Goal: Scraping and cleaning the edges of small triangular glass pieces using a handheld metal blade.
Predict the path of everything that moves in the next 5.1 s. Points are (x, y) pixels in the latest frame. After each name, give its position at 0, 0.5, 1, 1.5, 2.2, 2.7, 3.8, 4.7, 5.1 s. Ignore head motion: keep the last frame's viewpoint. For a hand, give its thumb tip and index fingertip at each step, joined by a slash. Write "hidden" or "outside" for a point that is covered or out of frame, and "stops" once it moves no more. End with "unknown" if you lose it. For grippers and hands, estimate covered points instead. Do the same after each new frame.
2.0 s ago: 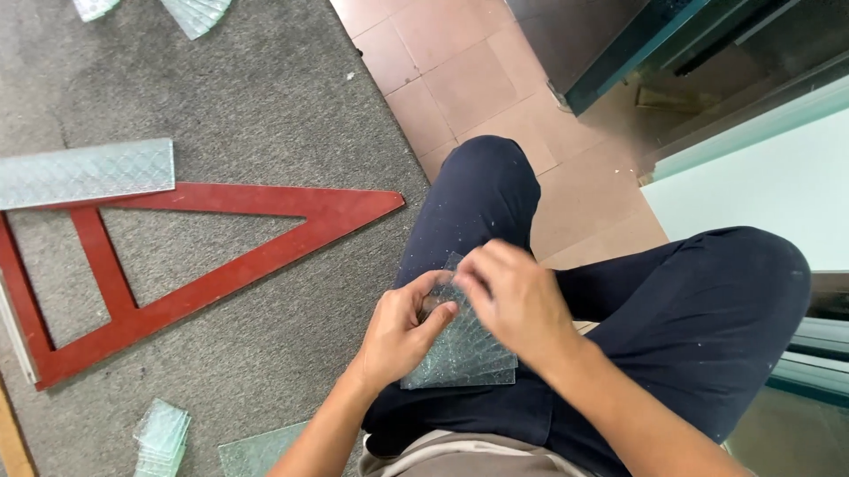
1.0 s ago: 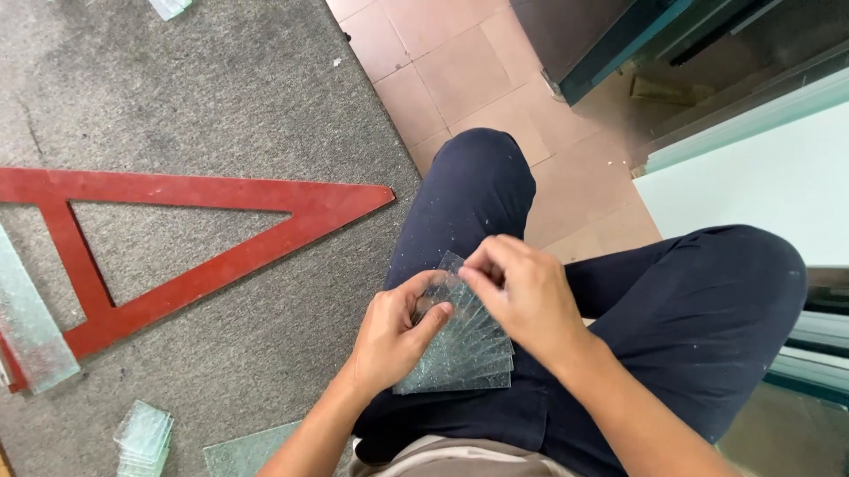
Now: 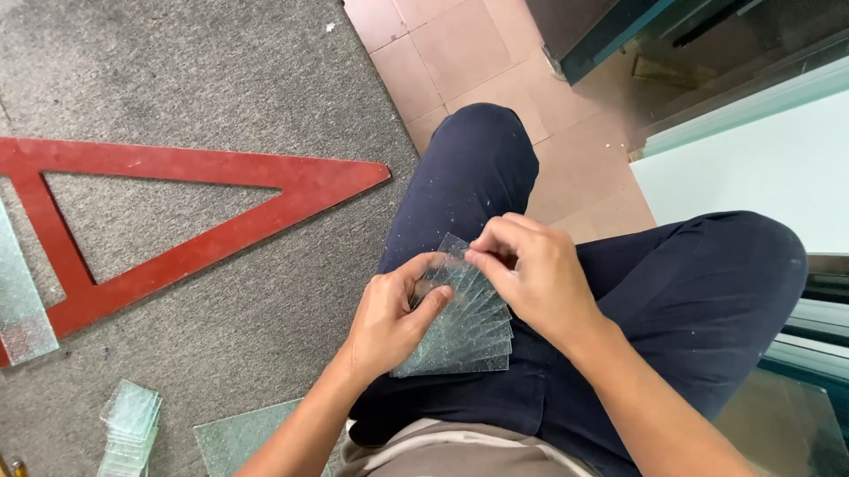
small metal blade: hidden (500, 215) (516, 278) hidden hidden hidden hidden (499, 261) (498, 257)
left hand: (448, 291)/(453, 264) (446, 292)/(454, 266) (453, 256)/(437, 284) (435, 281)/(444, 286) (446, 301)/(448, 275) (446, 301)/(448, 276) (450, 300)/(451, 274) (468, 249)/(442, 282) (448, 262)/(438, 287)
right hand: (472, 264)/(474, 269) (502, 223)/(501, 211) (506, 245)/(500, 258) (475, 257)/(478, 269) (469, 269)/(474, 277) (464, 263)/(470, 275) (468, 269)/(474, 281) (503, 258)/(508, 274) (502, 252)/(505, 268)

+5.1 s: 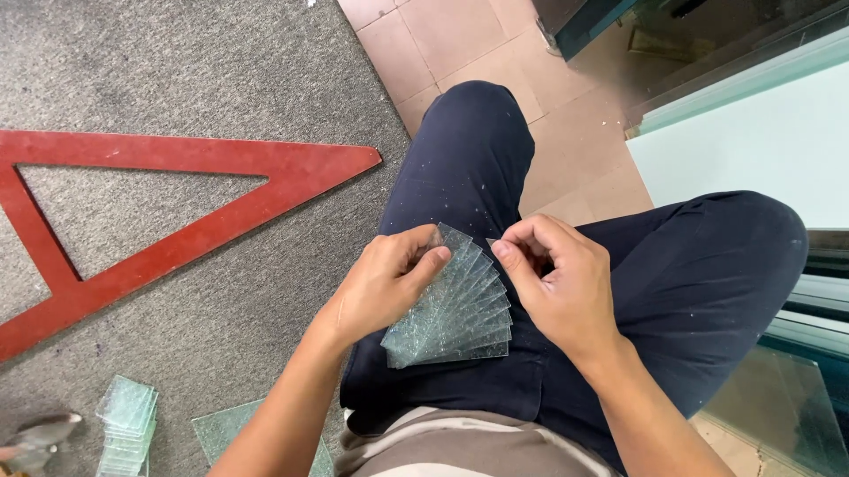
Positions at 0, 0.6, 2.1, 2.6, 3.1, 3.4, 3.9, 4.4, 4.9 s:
fan-shaped stack of glass pieces: (458, 305) (457, 313) hidden hidden hidden (438, 282) (462, 308) (456, 321) (454, 318)
left hand: (442, 251)/(432, 277) (430, 292)/(450, 264) unknown
right hand: (498, 239)/(502, 256) (466, 250)/(469, 258) unknown

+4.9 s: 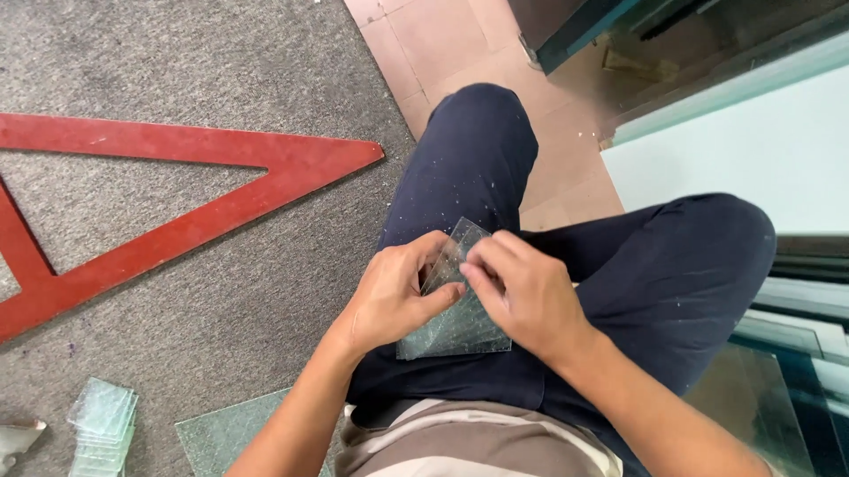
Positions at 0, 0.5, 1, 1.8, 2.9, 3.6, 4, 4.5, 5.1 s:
fan-shaped stack of glass pieces: (462, 318) (474, 314) (468, 302) (471, 274) (443, 296) (446, 292) stops
left hand: (453, 292)/(454, 268) (484, 245)/(456, 281) (420, 330)/(409, 321) (416, 249)/(424, 244) (434, 287)/(415, 244) stops
right hand: (472, 257)/(478, 267) (521, 240)/(515, 259) (511, 243)/(510, 262) (550, 248)/(543, 258) (430, 242)/(434, 253) (428, 252)/(436, 263) (428, 246)/(436, 260) (426, 248)/(430, 257) (425, 246)/(432, 255)

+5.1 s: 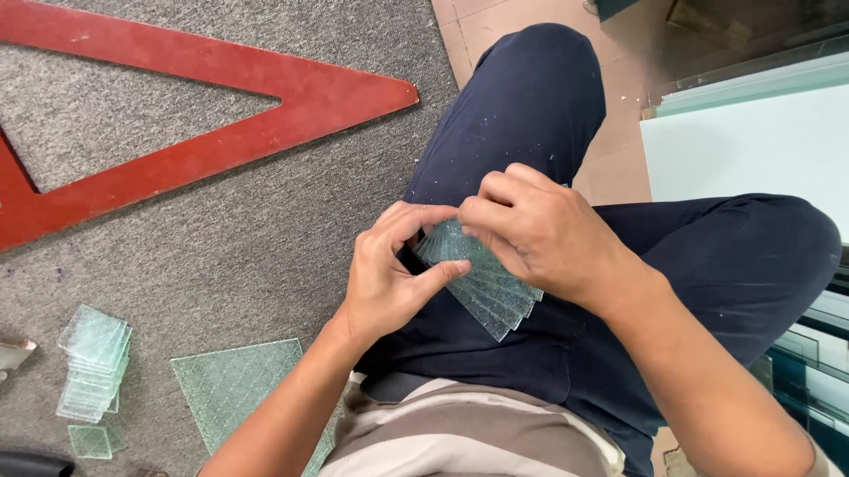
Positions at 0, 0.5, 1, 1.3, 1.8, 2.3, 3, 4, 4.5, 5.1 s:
fan-shaped stack of glass pieces: (490, 272) (489, 269) (489, 265) (500, 266) (505, 254) (496, 258) (484, 265) stops
small metal blade: hidden hidden hidden (492, 198) (537, 223) hidden hidden hidden hidden hidden
left hand: (469, 262)/(460, 210) (471, 261)/(461, 212) (471, 261)/(462, 211) (473, 240)/(455, 225) (453, 188)/(421, 221) (459, 218)/(438, 218) (471, 257)/(464, 210) stops
right hand: (467, 218)/(472, 230) (468, 224)/(477, 223) (471, 227)/(475, 224) (500, 191)/(504, 202) (530, 184)/(536, 205) (506, 208)/(512, 220) (479, 225)/(488, 234) (484, 227)/(491, 235) (486, 225)/(494, 233) (477, 220)/(486, 227)

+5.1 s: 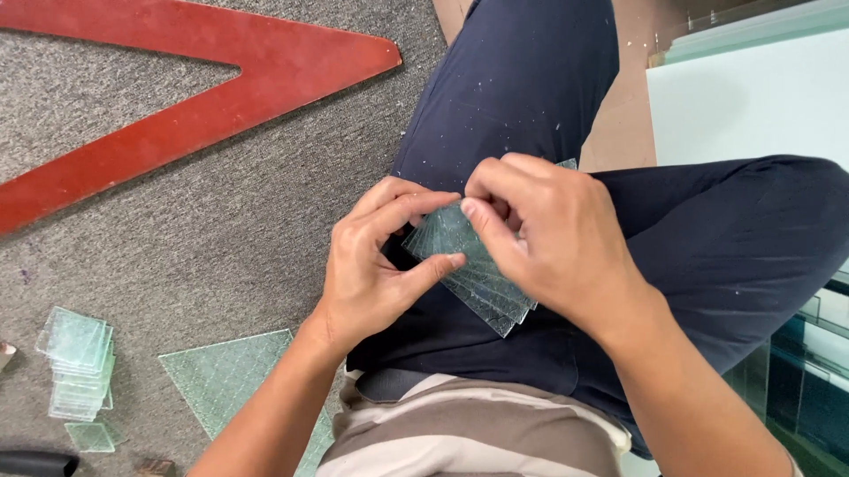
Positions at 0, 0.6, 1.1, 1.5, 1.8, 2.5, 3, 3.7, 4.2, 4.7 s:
fan-shaped stack of glass pieces: (482, 262) (481, 263) (479, 266) (498, 253) (499, 252) (480, 262) (482, 260) (497, 260) (497, 258) (489, 261)
left hand: (467, 256)/(456, 202) (469, 256)/(458, 204) (469, 255)/(458, 202) (468, 207)/(444, 225) (406, 142)/(381, 206) (464, 259)/(456, 205) (466, 257)/(451, 209) (490, 189)/(470, 195) (480, 209)/(457, 199) (450, 245)/(453, 203)
right hand: (472, 213)/(483, 221) (477, 217)/(486, 228) (475, 217)/(484, 227) (527, 175)/(533, 202) (522, 180)/(531, 205) (467, 209)/(481, 219) (469, 209)/(482, 220) (504, 190)/(516, 211) (514, 180)/(526, 204) (486, 212)/(500, 226)

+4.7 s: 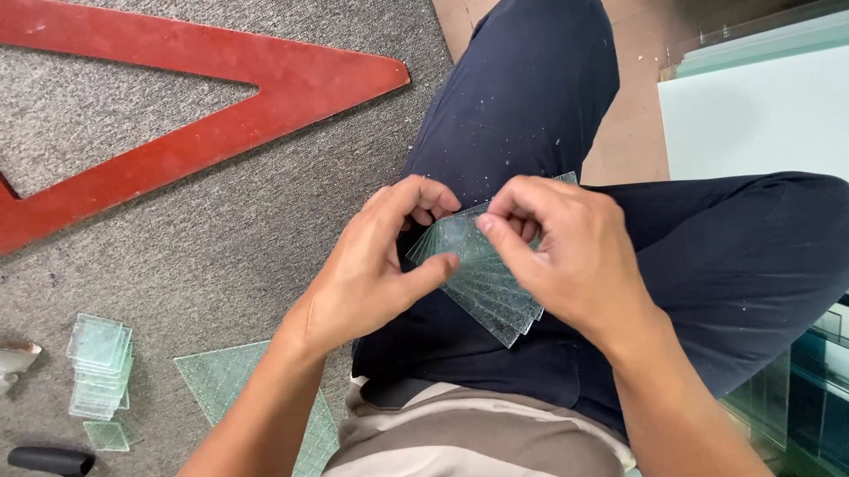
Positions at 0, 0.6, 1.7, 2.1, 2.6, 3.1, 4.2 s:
fan-shaped stack of glass pieces: (488, 272) (485, 271) (483, 275) (484, 277) (481, 277) (485, 273) (526, 262)
left hand: (450, 256)/(454, 215) (461, 262)/(455, 218) (462, 264)/(456, 219) (464, 266)/(456, 221) (466, 266)/(456, 227) (465, 267)/(459, 220) (492, 264)/(477, 239)
right hand: (485, 225)/(498, 238) (475, 225)/(489, 237) (478, 230)/(495, 240) (473, 223)/(489, 232) (461, 231)/(474, 240) (482, 225)/(497, 235) (764, 321)/(731, 330)

